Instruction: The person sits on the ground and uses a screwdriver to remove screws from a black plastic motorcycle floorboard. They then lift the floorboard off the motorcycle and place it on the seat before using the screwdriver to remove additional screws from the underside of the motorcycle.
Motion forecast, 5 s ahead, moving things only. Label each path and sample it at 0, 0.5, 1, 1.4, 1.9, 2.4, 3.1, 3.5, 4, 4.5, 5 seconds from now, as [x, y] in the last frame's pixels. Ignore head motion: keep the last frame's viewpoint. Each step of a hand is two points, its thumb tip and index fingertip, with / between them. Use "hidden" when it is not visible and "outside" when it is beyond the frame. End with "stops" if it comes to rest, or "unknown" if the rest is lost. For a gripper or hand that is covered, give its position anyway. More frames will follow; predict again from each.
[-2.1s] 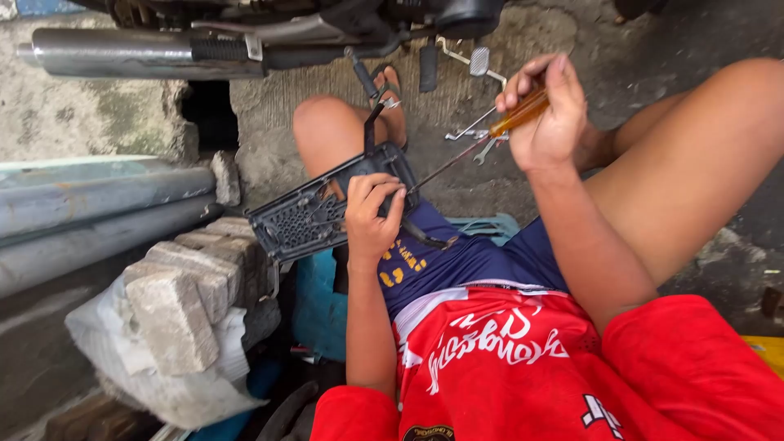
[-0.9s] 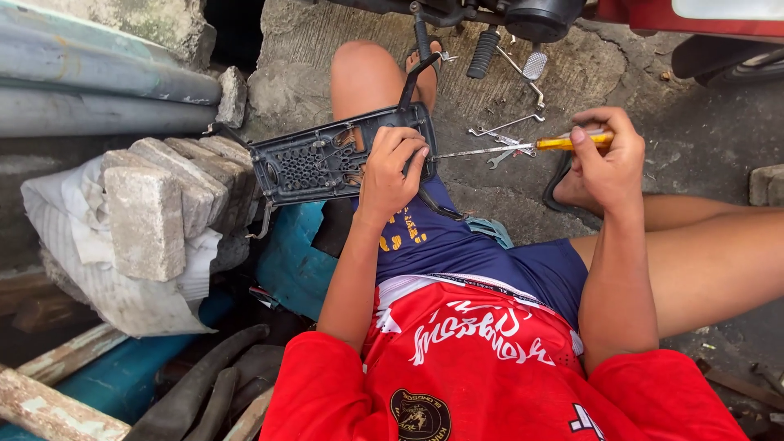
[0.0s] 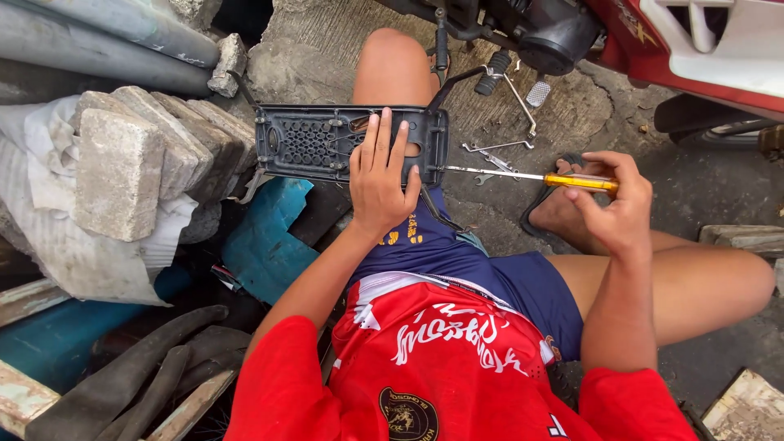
black plastic motorcycle rack with metal brackets: [350, 145] [359, 136] [365, 131] [369, 130] stops
screwdriver with amber handle: [543, 179] [553, 174] [555, 172] [558, 171] [558, 169] [558, 166] [555, 168] stops
left hand: [415, 166]/[407, 124] [429, 161]/[424, 120] [432, 157]/[431, 115] stops
right hand: [567, 187]/[587, 158] [595, 167]/[599, 155] [597, 162]/[601, 151] [594, 169]/[606, 148] [593, 165]/[603, 151] [592, 169]/[612, 143] [587, 167]/[607, 148] [580, 172]/[600, 145] [575, 173]/[602, 138] [570, 180]/[605, 131] [580, 172]/[592, 143]

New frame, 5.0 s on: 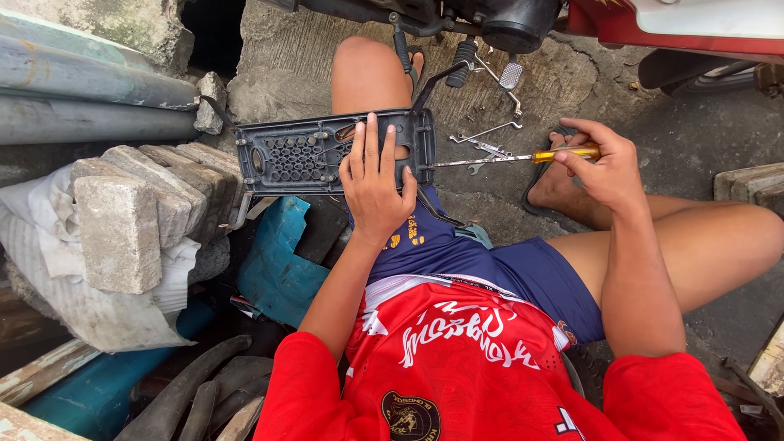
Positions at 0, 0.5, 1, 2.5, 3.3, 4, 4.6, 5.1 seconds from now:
black plastic motorcycle rack with metal brackets: [336, 153] [336, 152] [338, 151] [354, 149] [354, 148] [353, 148] [347, 153] [338, 154]
screwdriver with amber handle: [529, 157] [530, 156] [532, 154] [547, 161] [561, 141] [550, 142] [541, 155] [535, 159]
left hand: [405, 166]/[393, 127] [405, 166]/[393, 127] [406, 167]/[393, 127] [404, 165]/[397, 128] [406, 164]/[399, 128] [407, 165]/[400, 126] [429, 173]/[427, 160] [428, 174]/[421, 172]
right hand: [556, 154]/[563, 123] [557, 156]/[564, 124] [554, 156]/[561, 123] [573, 166]/[593, 150] [615, 134]/[611, 120] [601, 137]/[603, 122] [582, 152]/[601, 139] [577, 148]/[583, 128]

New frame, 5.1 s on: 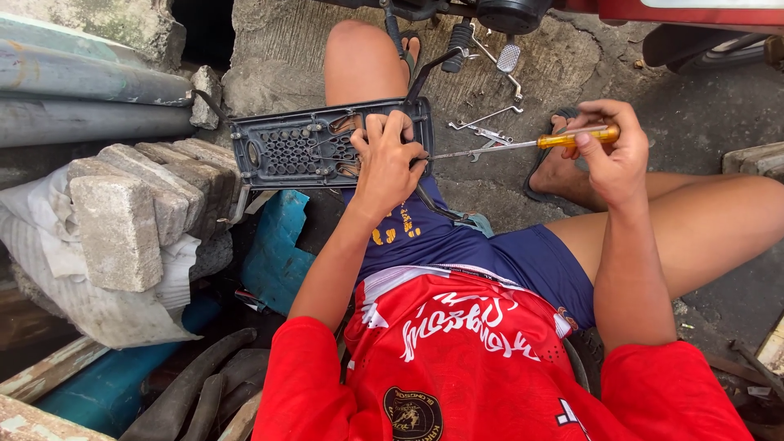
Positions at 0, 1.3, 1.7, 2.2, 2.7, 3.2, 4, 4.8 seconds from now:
right hand: [579, 130]/[585, 110] [574, 127]/[561, 121] [564, 142]/[568, 110] [564, 140]/[563, 112] [560, 141]/[567, 101] [556, 141]/[562, 102] [564, 132]/[566, 113] [549, 156]/[557, 115]

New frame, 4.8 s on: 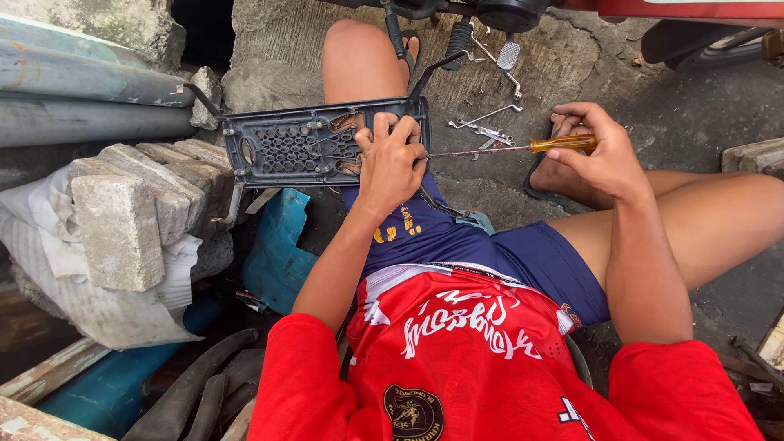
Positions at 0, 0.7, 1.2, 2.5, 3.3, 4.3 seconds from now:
right hand: [549, 152]/[557, 111] [554, 144]/[559, 121] [547, 154]/[554, 137] [564, 144]/[558, 152] [551, 154]/[555, 152] [547, 155]/[552, 152]

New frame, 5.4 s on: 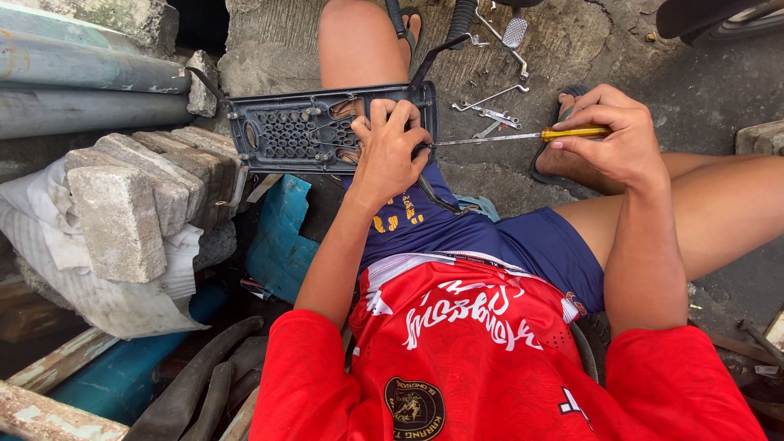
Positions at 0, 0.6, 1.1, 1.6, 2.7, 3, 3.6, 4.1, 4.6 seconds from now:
right hand: [550, 143]/[558, 124] [550, 143]/[559, 126] [548, 145]/[557, 130] [550, 141]/[559, 127] [573, 134]/[559, 127] [562, 128]/[559, 122] [553, 133]/[556, 113] stops

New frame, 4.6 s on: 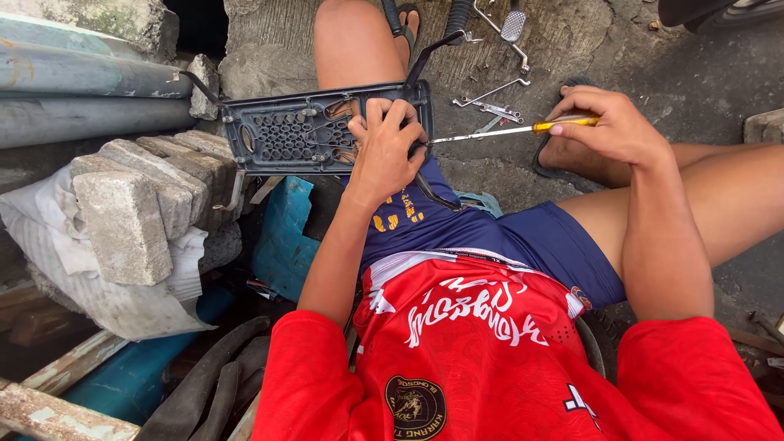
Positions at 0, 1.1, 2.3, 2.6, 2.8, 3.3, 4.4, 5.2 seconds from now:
black plastic motorcycle rack with metal brackets: [327, 131] [329, 130] [332, 129] [333, 129] [332, 130] [329, 127] [330, 126] [375, 128]
screwdriver with amber handle: [529, 129] [527, 139] [532, 132] [534, 131] [533, 130] [529, 136] [521, 166] [557, 90]
right hand: [552, 131]/[551, 123] [543, 145]/[543, 137] [541, 140]/[547, 123] [542, 140]/[549, 123] [542, 135]/[549, 120] [539, 142]/[546, 128] [533, 160]/[527, 187] [539, 107]/[574, 121]

